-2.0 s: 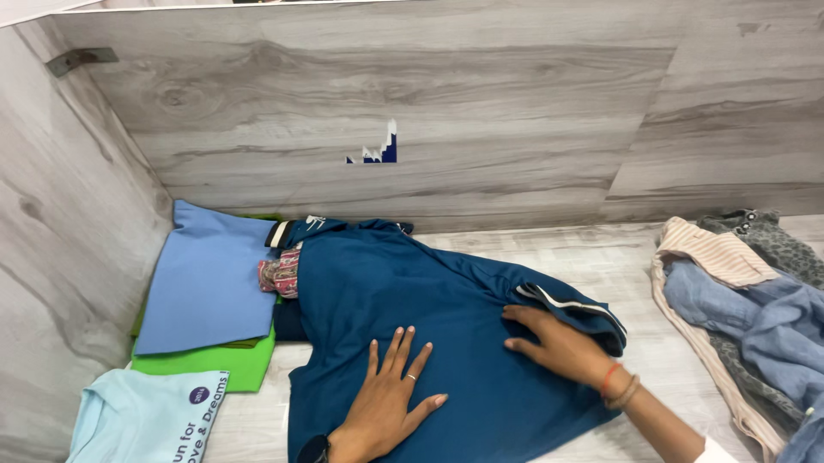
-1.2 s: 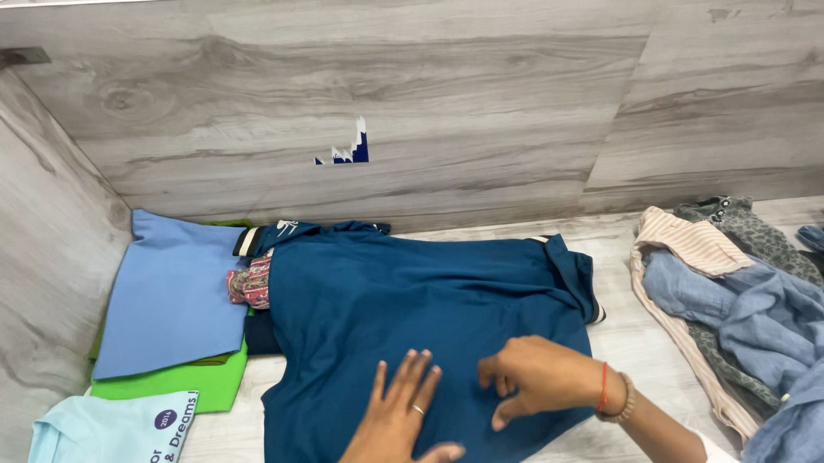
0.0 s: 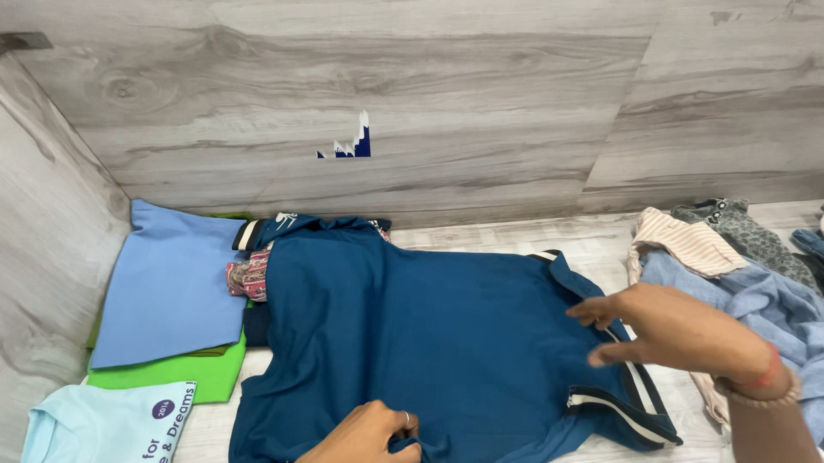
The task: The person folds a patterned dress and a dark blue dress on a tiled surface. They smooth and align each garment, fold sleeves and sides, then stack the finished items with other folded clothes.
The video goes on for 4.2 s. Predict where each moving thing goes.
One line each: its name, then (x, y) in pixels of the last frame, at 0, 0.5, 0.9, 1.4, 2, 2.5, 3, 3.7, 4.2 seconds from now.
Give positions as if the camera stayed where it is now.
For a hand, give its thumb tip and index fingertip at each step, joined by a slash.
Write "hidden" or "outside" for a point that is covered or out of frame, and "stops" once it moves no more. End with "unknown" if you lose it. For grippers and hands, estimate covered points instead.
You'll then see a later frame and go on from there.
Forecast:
dark blue dress with striped trim: (438, 347) (448, 349) (443, 356) (449, 360) (454, 333) (460, 335) (465, 333) (462, 319) (468, 335)
left hand: (411, 445)/(411, 441) (435, 433)/(430, 380) (438, 454)/(433, 382) outside/(449, 399) (422, 413)/(406, 358) (427, 428)/(405, 355) (410, 433)/(397, 359) (346, 387)/(339, 340) outside/(360, 422)
right hand: (595, 357)/(575, 317) (594, 279)/(607, 272) (542, 401)/(548, 385) (531, 315)/(541, 283) (491, 336)/(488, 295) (605, 359)/(614, 342) (452, 407)/(436, 347) (437, 369)/(432, 317) (423, 455)/(413, 393)

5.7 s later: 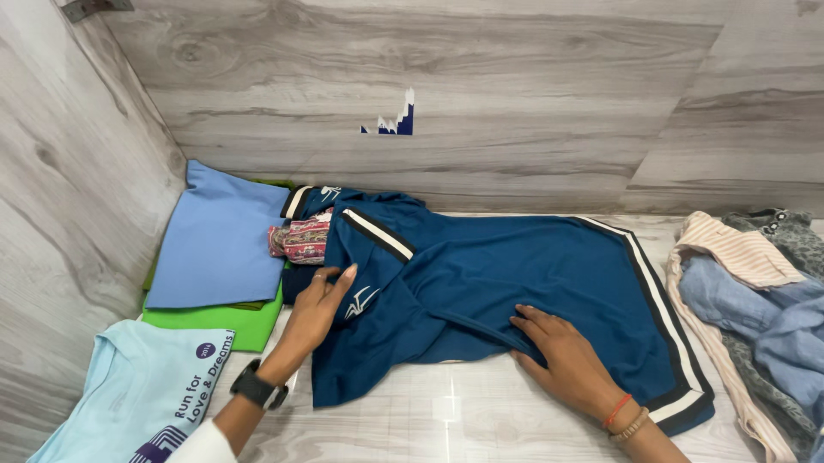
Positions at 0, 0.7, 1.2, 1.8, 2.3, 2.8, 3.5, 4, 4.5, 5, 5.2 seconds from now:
dark blue dress with striped trim: (489, 296) (484, 311) (500, 311) (490, 308) (495, 327) (484, 320) (476, 323) (465, 308) (480, 319) stops
left hand: (351, 279)/(338, 279) (310, 321)/(318, 313) (367, 377)/(370, 332) (374, 367)/(371, 343) (347, 375)/(342, 353) (354, 399)/(351, 334) (332, 353)/(325, 350) (328, 345)/(315, 348) (316, 348)/(288, 358) (442, 353)/(452, 326) (452, 346)/(458, 322)
right hand: (516, 356)/(511, 314) (464, 393)/(482, 379) (372, 359)/(356, 333) (372, 304)/(390, 292) (407, 365)/(403, 316) (395, 340)/(404, 332) (463, 297)/(465, 276) (455, 169)/(452, 150) (439, 318)/(456, 309) (451, 379)/(447, 360) (466, 378)/(461, 362)

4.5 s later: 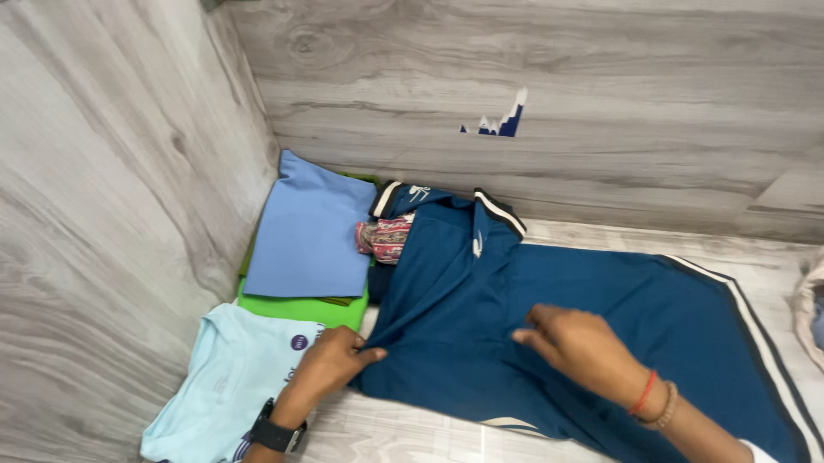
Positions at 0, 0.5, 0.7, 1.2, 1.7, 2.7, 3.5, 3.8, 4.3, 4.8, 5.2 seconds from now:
dark blue dress with striped trim: (560, 341) (565, 337) (562, 335) (557, 335) (568, 338) (558, 332) (555, 328) (565, 326) (542, 344) (551, 334) (550, 333)
left hand: (383, 354)/(355, 362) (526, 376)/(534, 346) (535, 368)/(537, 341) (540, 384)/(526, 336) (526, 381)/(529, 368) (518, 333)/(509, 323) (485, 395)/(485, 338) (434, 396)/(442, 361) (380, 418)/(385, 395) (502, 393)/(492, 336) (498, 398)/(476, 330)
right hand: (519, 337)/(535, 327) (530, 402)/(526, 382) (546, 403)/(540, 385) (619, 357)/(623, 308) (617, 449)/(602, 380) (782, 368)/(781, 365) (785, 422)/(782, 331) (822, 406)/outside (792, 399)/(772, 348) (515, 421)/(508, 360) (656, 363)/(668, 316)

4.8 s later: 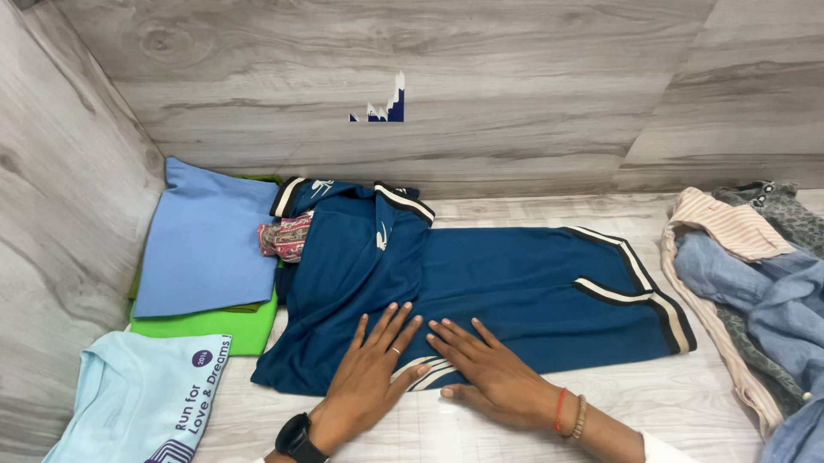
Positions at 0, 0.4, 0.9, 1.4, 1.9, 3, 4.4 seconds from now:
left hand: (428, 369)/(416, 316) (425, 375)/(400, 313) (381, 326)/(374, 333) (331, 309)/(319, 296) (299, 294)/(295, 299) (272, 368)/(281, 362) (444, 375)/(431, 321)
right hand: (442, 393)/(433, 337) (569, 318)/(577, 273) (444, 285)/(427, 250) (384, 243)/(381, 237) (419, 281)/(433, 256) (523, 322)/(513, 321) (489, 331)/(492, 284)

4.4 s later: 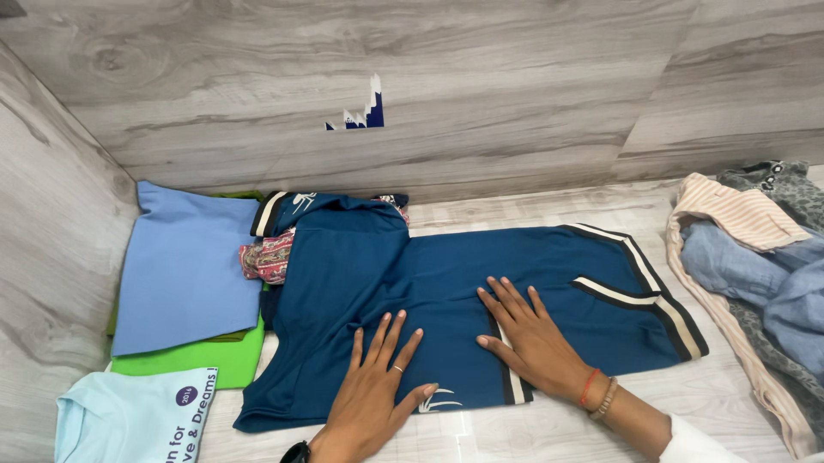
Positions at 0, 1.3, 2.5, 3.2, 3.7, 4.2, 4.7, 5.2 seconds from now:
dark blue dress with striped trim: (457, 319) (464, 324) (462, 338) (463, 335) (462, 328) stops
left hand: (435, 389)/(420, 332) (296, 407)/(263, 382) (281, 409)/(259, 387) (423, 370)/(408, 320) (399, 349)/(390, 326) (391, 340)/(387, 321) (376, 331)/(373, 304) (441, 398)/(427, 345)
right hand: (480, 339)/(481, 288) (652, 341)/(672, 321) (700, 368)/(710, 315) (508, 358)/(507, 347) (499, 353)/(496, 312) (496, 351)/(493, 310) (503, 351)/(499, 317) (462, 408)/(448, 354)

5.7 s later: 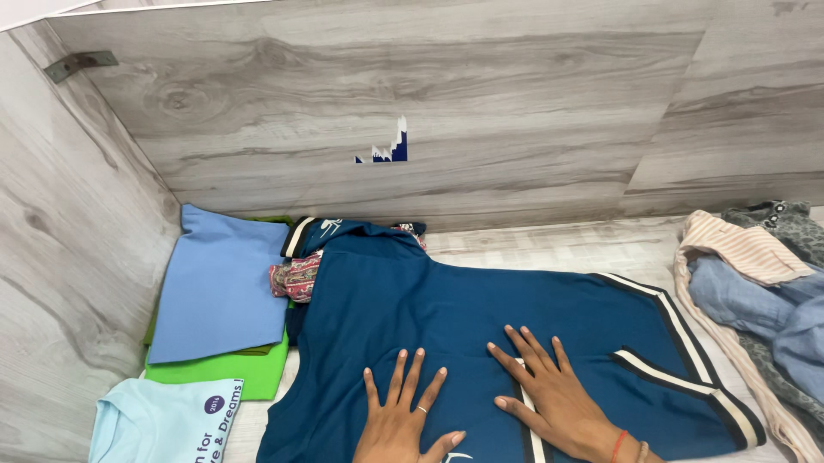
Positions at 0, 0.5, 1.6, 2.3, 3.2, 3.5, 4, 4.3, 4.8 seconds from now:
dark blue dress with striped trim: (483, 361) (489, 377) (495, 392) (487, 391) (483, 395) (483, 399) (485, 390) (484, 389) (486, 409)
left hand: (461, 435)/(439, 372) (450, 457)/(428, 388) (461, 418)/(436, 354) (447, 405)/(435, 365) (351, 337)/(368, 331) (354, 340)/(369, 336) (342, 338)/(365, 335) (331, 332)/(354, 330) (303, 338)/(328, 323)
right hand: (498, 402)/(491, 346) (509, 434)/(506, 375) (479, 433)/(478, 371) (386, 288)/(388, 256) (376, 367)/(364, 343) (426, 357)/(409, 334) (469, 328)/(466, 320) (490, 333)/(491, 325) (600, 332)/(590, 326)

